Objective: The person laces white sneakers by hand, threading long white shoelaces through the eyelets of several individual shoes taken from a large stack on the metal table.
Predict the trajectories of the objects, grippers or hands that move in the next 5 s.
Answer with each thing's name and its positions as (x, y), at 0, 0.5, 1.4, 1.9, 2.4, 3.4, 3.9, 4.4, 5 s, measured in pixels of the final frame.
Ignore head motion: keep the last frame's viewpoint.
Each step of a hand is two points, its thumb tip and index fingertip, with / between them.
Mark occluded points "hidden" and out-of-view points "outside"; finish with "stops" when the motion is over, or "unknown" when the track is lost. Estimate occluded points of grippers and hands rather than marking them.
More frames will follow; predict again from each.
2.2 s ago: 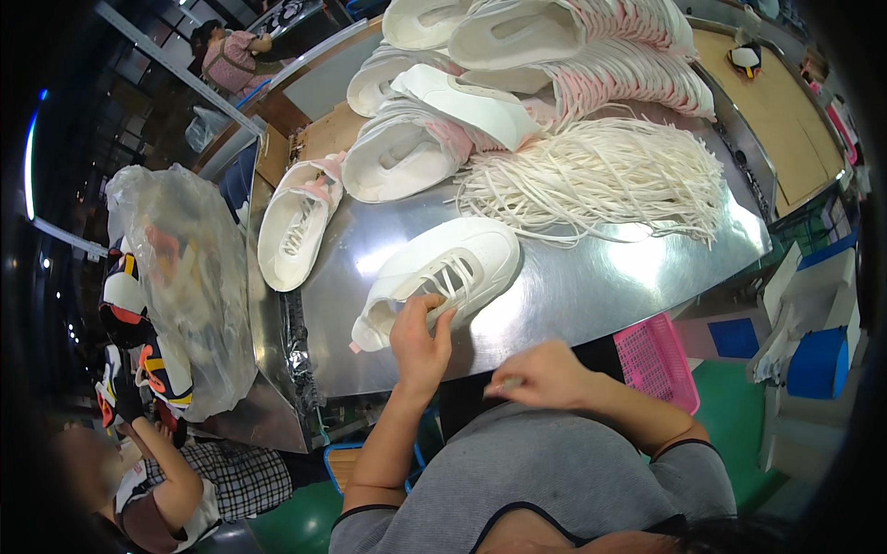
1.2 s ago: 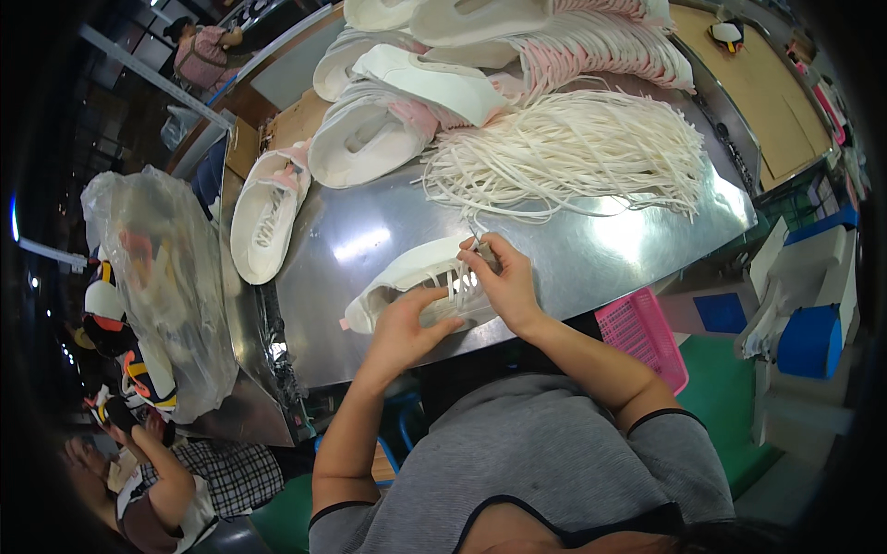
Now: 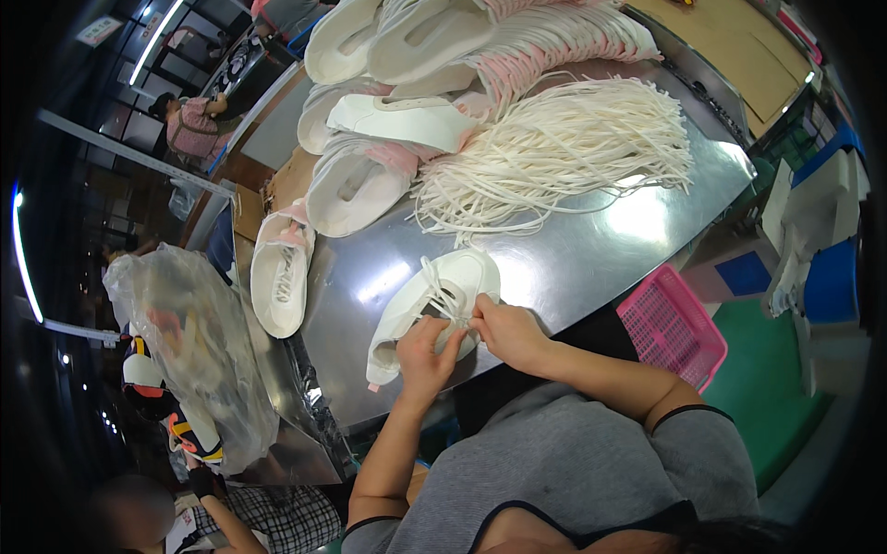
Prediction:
white sneaker upper: (432, 307) (446, 315) (440, 327) (455, 329) (465, 330) (448, 333) (453, 332) (447, 321) (444, 328)
white shoelace: (446, 299) (469, 321) (480, 339) (463, 334) (483, 325) (472, 330) (476, 333) (461, 333) (471, 331)
small lacing hook tool: (495, 328) (495, 337) (487, 298) (547, 137) (593, 107) (487, 310) (503, 314) (503, 298) (502, 280)
left hand: (465, 332)/(453, 330) (464, 352)/(457, 347) (479, 346)/(468, 346) (483, 358)/(479, 354) (482, 359)/(475, 353) (468, 323)/(442, 303) (467, 328)/(442, 307) (447, 328)/(436, 306) (456, 343)/(434, 306)
right hand: (475, 324)/(483, 314) (505, 338)/(510, 324) (480, 303)/(475, 297) (523, 153)/(526, 147) (556, 123)/(548, 118) (469, 315)/(466, 302) (494, 321)/(499, 312) (474, 321)/(468, 306) (485, 288)/(480, 274)

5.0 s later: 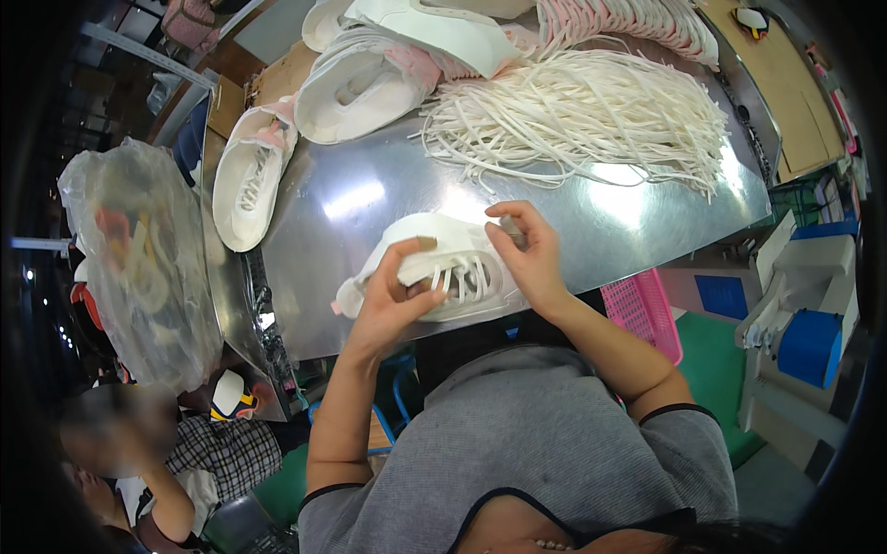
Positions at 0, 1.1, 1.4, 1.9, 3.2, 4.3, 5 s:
white sneaker upper: (432, 269) (442, 269) (437, 268) (431, 267) (446, 268) (442, 291) (438, 299)
white shoelace: (463, 278) (463, 267) (461, 257) (461, 258) (458, 259) (475, 280) (475, 280)
small lacing hook tool: (510, 229) (506, 294) (481, 272) (481, 296) hidden (491, 240) (496, 249)
left hand: (444, 290)/(425, 241) (438, 308)/(422, 279) (442, 301)/(434, 282) (449, 296)/(435, 281) (451, 303)/(444, 285) (438, 326)/(446, 319) (441, 292)/(430, 266)
right hand: (488, 233)/(486, 217) (493, 299)/(492, 294) (452, 285)/(450, 289) (478, 299)/(482, 294) (471, 300)/(481, 297) (486, 254)/(490, 243) (494, 269)/(499, 257)

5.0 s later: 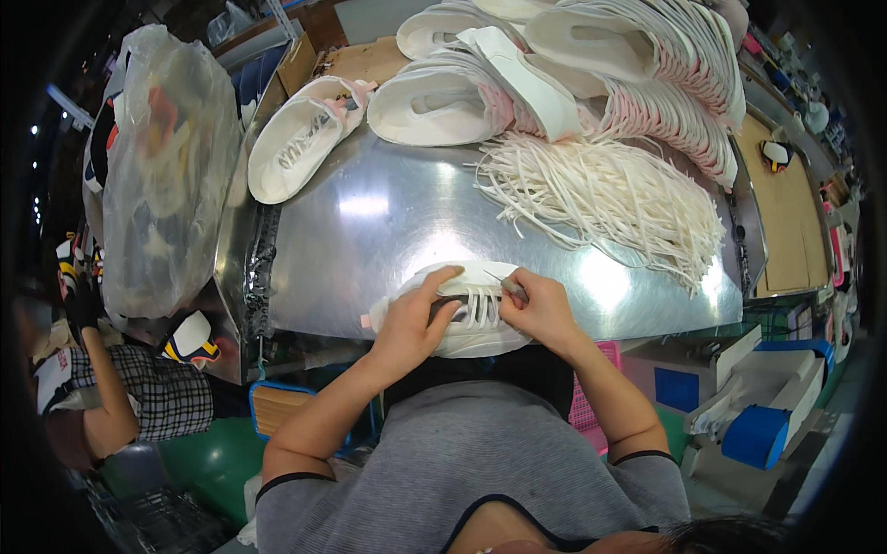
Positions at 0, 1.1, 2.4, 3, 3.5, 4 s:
white sneaker upper: (460, 307) (466, 289) (460, 292) (266, 195) (311, 133) (311, 133)
white sneaker upper: (527, 80) (527, 80) (527, 80) (527, 80) (527, 80) (512, 65)
white shoelace: (478, 309) (478, 309) (478, 309) (265, 211) (306, 146) (306, 146)
stack of nested white and pink uppers: (443, 102) (443, 102) (443, 102) (443, 102) (443, 102) (463, 124)
small lacing hook tool: (510, 285) hidden (528, 263) (519, 277) (500, 299) (489, 288)
left hand: (459, 304)/(457, 279) (481, 295)/(492, 261) (404, 335)/(390, 308) (323, 175)/(315, 160) (436, 133)/(430, 89) (458, 84)/(482, 42)
right hand: (504, 301)/(510, 293) (518, 317)/(511, 302) (511, 268)/(509, 261) (515, 257)/(502, 260) (498, 301)/(493, 293) (484, 297)/(480, 288)

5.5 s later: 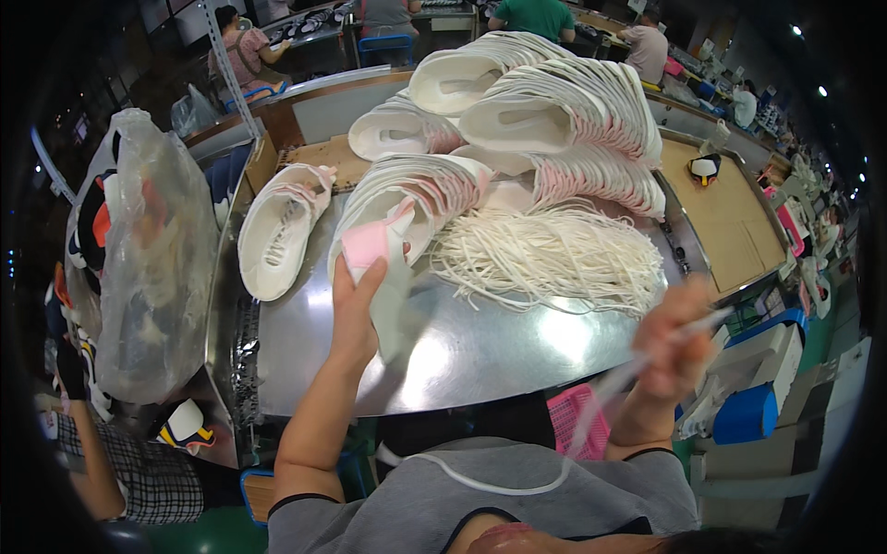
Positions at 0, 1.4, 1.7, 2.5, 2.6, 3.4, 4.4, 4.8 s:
white sneaker upper: (380, 277) (401, 345) (401, 347) (398, 348) (413, 341) (445, 367) (379, 344) (365, 325)
white shoelace: (582, 429) (433, 363) (438, 372) (396, 376) (414, 370) hidden (420, 352) (420, 352)
small lacing hook tool: hidden (458, 343) (453, 348) hidden hidden hidden (460, 326) (469, 304)
left hand: (378, 261)/(368, 233) (415, 337)/(431, 332) (422, 345)/(427, 332) (403, 345)/(409, 332) (413, 339)/(417, 325) (467, 365)/(459, 335) (402, 352)/(396, 332) (390, 353)/(389, 344)
right hand: (667, 342)/(659, 316) (438, 345)/(446, 332) (435, 356)/(447, 335) (433, 351)/(435, 342) (437, 348)/(441, 340) (451, 351)/(445, 346) (440, 341)/(451, 320) (448, 310)/(445, 303)

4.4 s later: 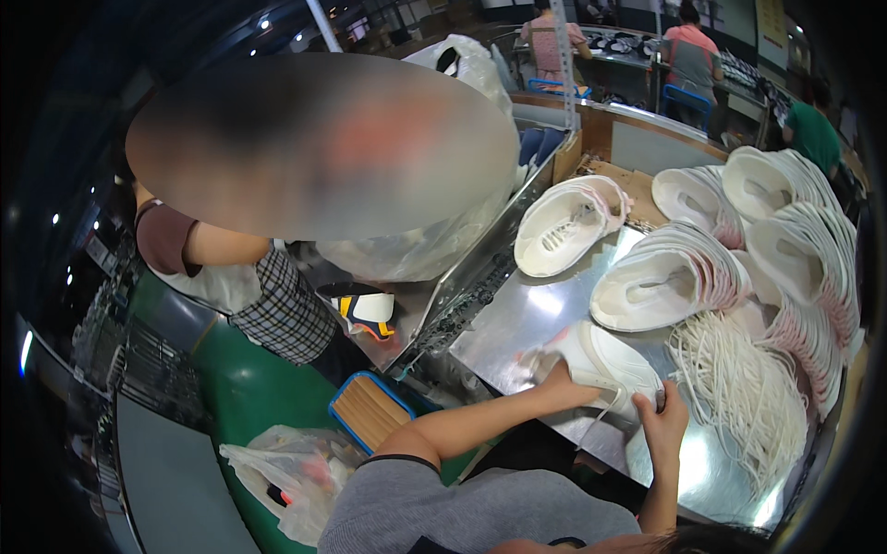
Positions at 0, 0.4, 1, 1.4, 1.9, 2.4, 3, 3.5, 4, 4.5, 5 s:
white sneaker upper: (604, 368) (607, 349) (625, 326) (590, 383) (583, 372) (581, 370) (595, 382) (594, 378) (593, 381) (597, 391) (617, 387)
white shoelace: (607, 402) (607, 402) (609, 394) (610, 444) (592, 409) (592, 409) (591, 406) (599, 413) (590, 417) (590, 422) (589, 405)
small lacing hook tool: (661, 399) (683, 386) (610, 471) (645, 462) (629, 394) (631, 394) hidden hidden (662, 410) (659, 416) (664, 419)
left hand: (608, 386)/(616, 368) (603, 381)/(608, 374) (610, 353)/(615, 340) (588, 398)/(596, 388) (605, 399)/(607, 388) (608, 402)/(599, 395) (605, 405)/(604, 398) (589, 409)/(598, 403) (602, 406)/(595, 414) (598, 405)/(599, 403) (585, 355)/(586, 354)
right hand: (640, 400)/(657, 389) (667, 380)/(668, 373) (598, 472)/(597, 474) (625, 461)/(626, 450) (616, 392)/(624, 378) (622, 390)/(636, 378) (611, 425)/(616, 422) (646, 435)/(659, 422) (636, 407)/(658, 400) (641, 411)/(653, 412) (649, 414)/(656, 415)

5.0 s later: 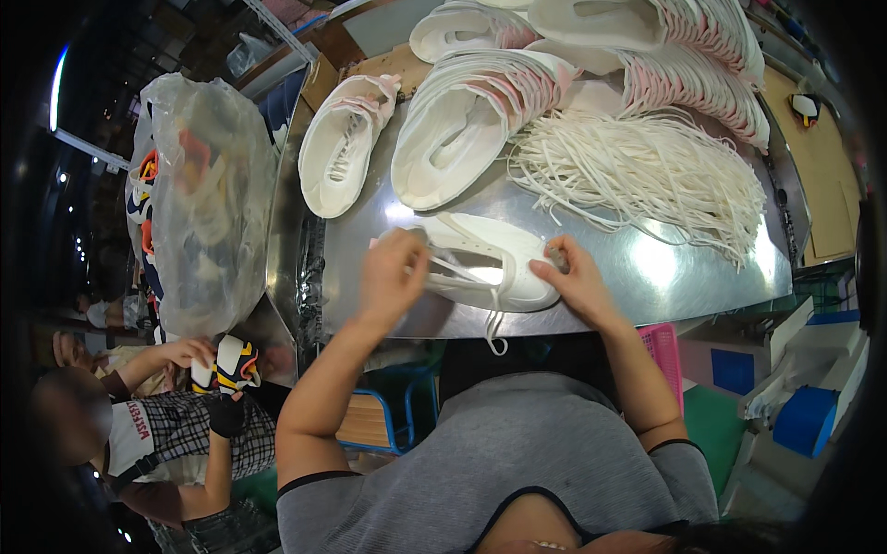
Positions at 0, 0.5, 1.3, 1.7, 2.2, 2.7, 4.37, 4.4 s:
white sneaker upper: (478, 263) (485, 271) (486, 271) (486, 271) (486, 271) (477, 288) stops
white shoelace: (485, 288) (500, 276) (496, 266) (489, 270) (482, 262) (524, 268) (513, 294) (513, 294)
small lacing hook tool: (557, 258) (544, 259) (519, 262) (530, 260) (500, 247) (545, 232) (529, 235) (512, 233)
left hand: (420, 259)/(420, 257) (450, 300)/(452, 296) (487, 269)/(487, 265) (474, 284)/(472, 279) (475, 289)/(475, 282) (495, 256)/(505, 277) (484, 280)/(495, 290) (487, 282)/(495, 288)
right hand: (533, 266)/(547, 258) (557, 263)/(572, 258) (504, 271)/(501, 269) (512, 270)/(510, 255) (480, 255)/(489, 241) (522, 238)/(522, 232) (534, 249)/(539, 245) (526, 248)/(528, 242)

